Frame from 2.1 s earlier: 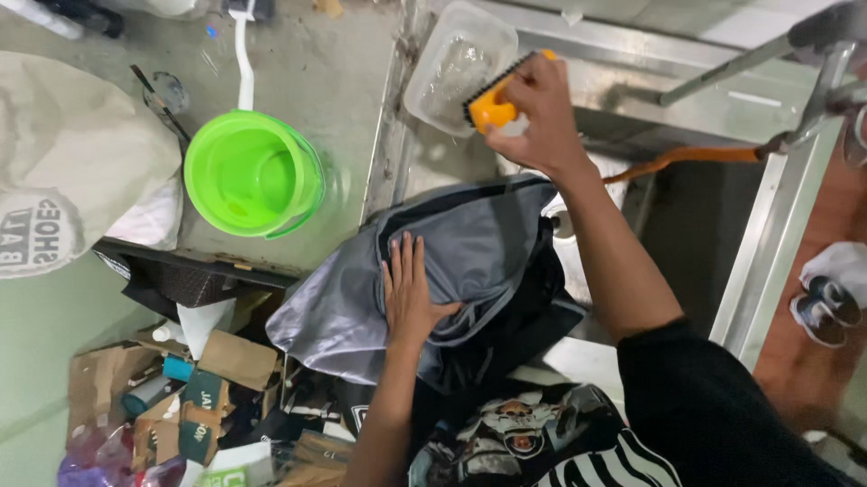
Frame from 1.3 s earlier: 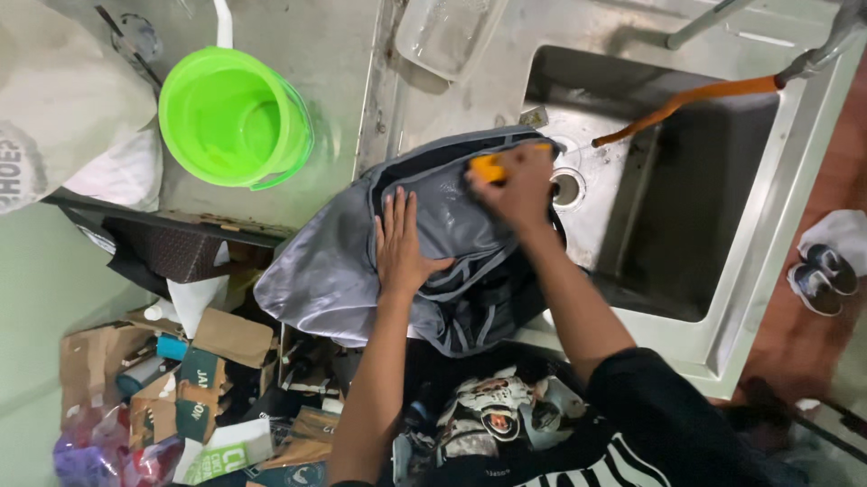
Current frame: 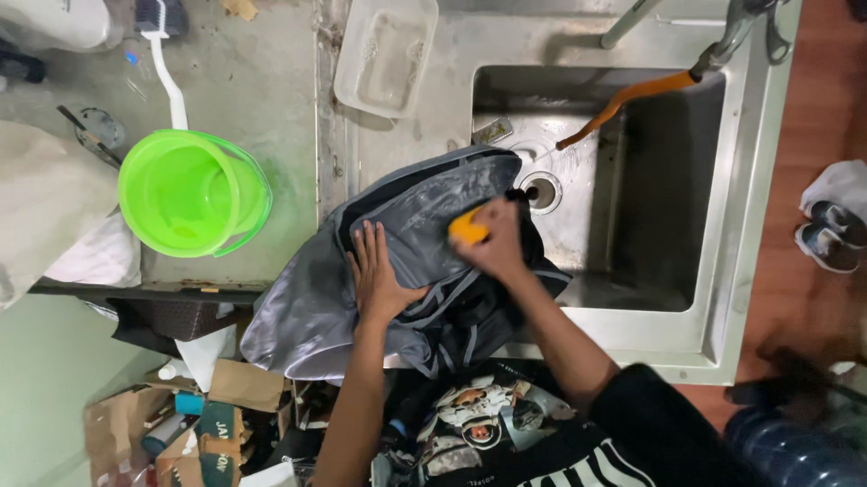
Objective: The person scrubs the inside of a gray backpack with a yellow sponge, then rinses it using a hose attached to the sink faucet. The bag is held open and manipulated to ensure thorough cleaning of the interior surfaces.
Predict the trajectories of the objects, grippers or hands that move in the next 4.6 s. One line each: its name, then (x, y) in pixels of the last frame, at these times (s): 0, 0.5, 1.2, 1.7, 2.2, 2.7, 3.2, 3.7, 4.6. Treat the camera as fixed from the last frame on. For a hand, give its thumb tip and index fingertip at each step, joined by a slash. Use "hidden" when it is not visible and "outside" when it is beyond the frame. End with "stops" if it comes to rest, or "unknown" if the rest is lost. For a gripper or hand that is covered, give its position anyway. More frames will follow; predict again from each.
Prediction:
gray and black backpack: (409, 264) (410, 266) (405, 279) (401, 286) (398, 288) (402, 284) (404, 281) (408, 279) (414, 276)
yellow scrub brush: (474, 225) (449, 276) (481, 223) (396, 267) (403, 181) (378, 242) (455, 191) (433, 287) (452, 284)
left hand: (431, 288)/(378, 223) (422, 294)/(380, 227) (401, 308)/(367, 279) (411, 323)/(339, 293) (413, 323)/(342, 290) (415, 320)/(341, 290) (414, 324)/(342, 289) (420, 339)/(344, 291) (424, 342)/(349, 294)
right hand: (451, 242)/(473, 229) (428, 309)/(452, 295) (459, 232)/(485, 220) (397, 307)/(392, 284) (383, 213)/(391, 189) (372, 279)/(367, 259) (427, 214)/(441, 197) (409, 325)/(421, 297) (427, 304)/(448, 284)

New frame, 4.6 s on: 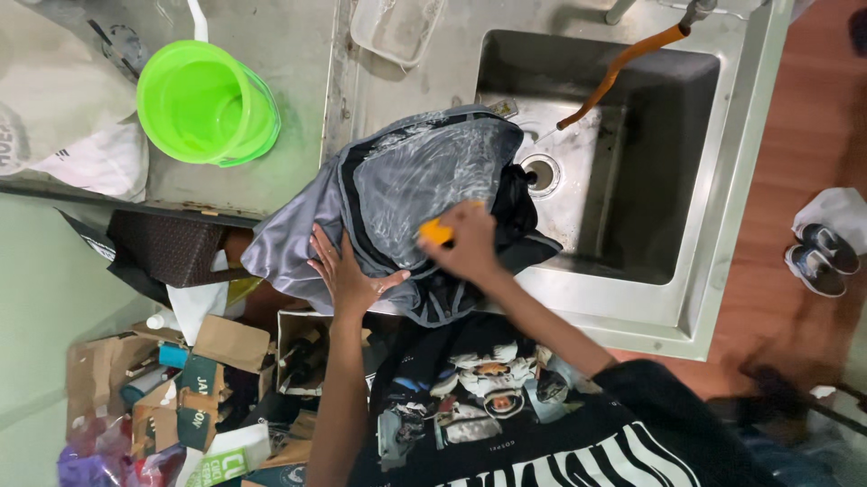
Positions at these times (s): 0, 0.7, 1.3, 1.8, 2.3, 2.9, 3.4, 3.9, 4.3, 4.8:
gray and black backpack: (409, 216) (398, 221) (401, 218) (406, 218) (421, 217) (424, 220) (426, 230) (405, 232) (390, 220) (391, 221)
yellow scrub brush: (444, 227) (484, 166) (415, 160) (412, 199) (622, 198) (597, 233) (565, 180) (532, 108) (459, 104) (525, 96)
left hand: (412, 279)/(345, 228) (411, 280)/(345, 231) (403, 258)/(346, 228) (401, 263)/(348, 227) (410, 260)/(336, 221) (449, 233)/(450, 217) (363, 295)/(370, 279) (283, 356)/(288, 346) (372, 345)/(318, 297) (415, 240)/(378, 167)
right hand: (419, 243)/(441, 228) (469, 174)/(488, 163) (382, 182)/(397, 166) (381, 225)/(396, 206) (612, 191)/(620, 207) (585, 240)/(590, 248) (526, 198)/(546, 189) (500, 144)/(516, 127) (435, 137)/(450, 113) (498, 130)/(520, 97)

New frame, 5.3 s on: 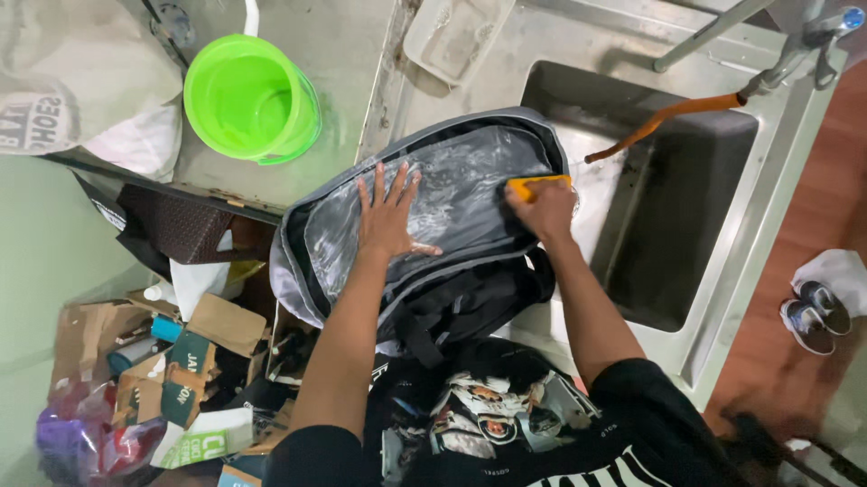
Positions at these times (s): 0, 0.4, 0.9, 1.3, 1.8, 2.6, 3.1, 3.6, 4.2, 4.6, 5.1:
yellow scrub brush: (539, 188) (526, 219) (530, 202) (543, 144) (499, 143) (536, 109) (454, 129) (399, 150) (472, 109) (530, 109) (533, 128)
left hand: (437, 258)/(418, 175) (436, 254)/(420, 171) (428, 261)/(420, 185) (413, 268)/(390, 189) (419, 264)/(388, 193) (417, 261)/(389, 205) (417, 259)/(387, 206) (415, 259)/(386, 208) (415, 262)/(386, 205) stops
right hand: (510, 196)/(526, 188) (511, 220)/(526, 215) (514, 203)/(530, 201) (519, 142)/(542, 142) (466, 148)/(483, 138) (503, 104)/(521, 103) (420, 135)/(432, 125) (363, 162)/(376, 149) (437, 121)/(453, 112) (498, 110)/(512, 107) (502, 135)/(521, 129)

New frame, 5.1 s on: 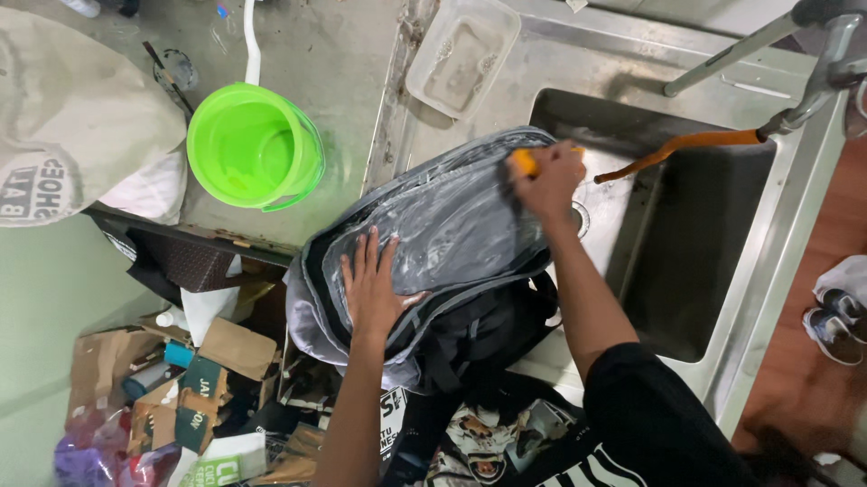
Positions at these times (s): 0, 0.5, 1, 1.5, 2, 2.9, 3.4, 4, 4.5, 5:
gray and black backpack: (427, 260) (434, 255) (435, 255) (432, 259) (428, 262) (457, 262) (368, 268) (372, 268) (367, 267) (363, 266)
yellow scrub brush: (542, 160) (540, 234) (519, 259) (574, 242) (568, 232) (667, 256) (566, 254) (542, 237) (502, 93) (452, 71)
left hand: (426, 297)/(395, 238) (431, 297)/(400, 235) (439, 293)/(405, 232) (432, 295)/(399, 243) (377, 323)/(330, 320) (274, 379)/(275, 387) (225, 366)/(224, 374) (358, 303)/(312, 297) (499, 274)/(460, 224) (478, 272)/(458, 232)
right hand: (510, 167)/(529, 161) (525, 231)/(541, 233) (506, 255)/(518, 260) (564, 235)/(567, 247) (536, 237)/(553, 230) (617, 294)/(634, 257) (534, 278)/(549, 254) (512, 258)/(531, 252) (490, 89)/(514, 94) (443, 65)/(463, 65)

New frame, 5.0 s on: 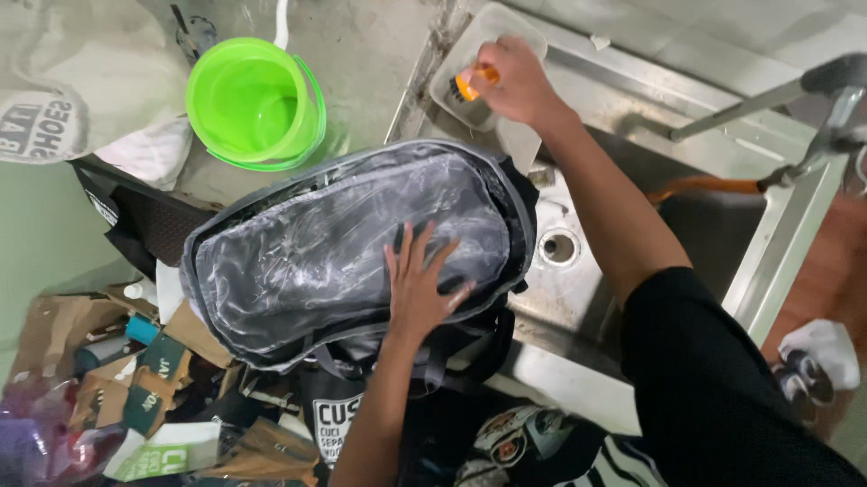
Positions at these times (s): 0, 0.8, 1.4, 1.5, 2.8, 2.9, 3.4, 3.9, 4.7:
yellow scrub brush: (474, 81) (467, 311) (528, 296) (523, 295) (393, 312) (403, 310) (378, 321) (376, 320) (487, 244)
left hand: (474, 281)/(458, 239) (402, 333)/(373, 282) (360, 345)/(352, 298) (339, 336)/(341, 306) (335, 343)/(352, 264) (340, 342)/(352, 264) (333, 336)/(349, 266) (331, 331)/(351, 264) (342, 339)/(351, 262)
right hand: (466, 74)/(485, 77) (431, 331)/(450, 317) (495, 294)/(513, 295) (480, 296)/(496, 295) (355, 330)/(374, 320) (367, 330)/(385, 315) (342, 344)/(357, 330) (340, 345)/(357, 331) (446, 248)/(464, 246)

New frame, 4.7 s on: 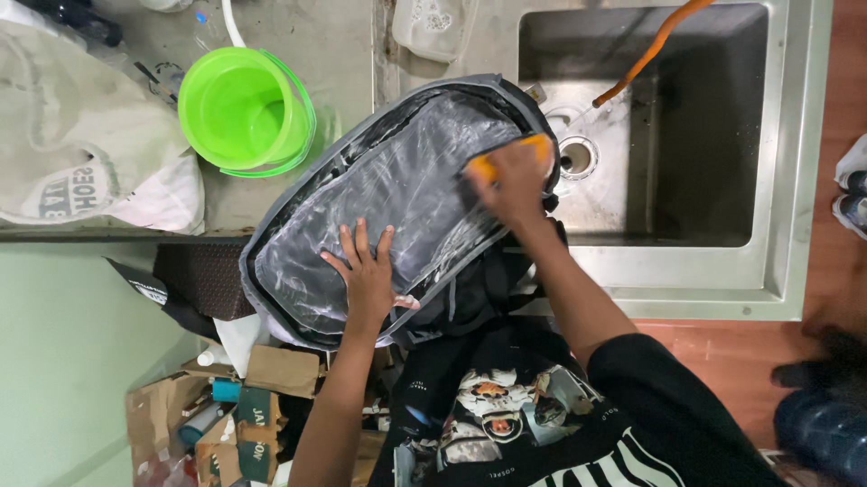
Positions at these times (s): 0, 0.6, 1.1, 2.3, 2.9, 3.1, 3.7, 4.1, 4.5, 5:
yellow scrub brush: (507, 158) (411, 206) (340, 175) (346, 151) (315, 193) (385, 119) (540, 254) (607, 195) (582, 174) (563, 202)
left hand: (407, 306)/(387, 226) (401, 299)/(381, 237) (401, 309)/(370, 235) (410, 308)/(371, 234) (409, 300)/(374, 249) (411, 302)/(369, 235) unknown
right hand: (469, 180)/(485, 171) (383, 235)/(398, 224) (312, 209)/(321, 186) (319, 183)/(331, 161) (288, 230)/(300, 211) (350, 155)/(366, 137) (517, 282)/(533, 269) (588, 207)/(603, 199) (549, 197)/(567, 186) (528, 223)/(542, 210)

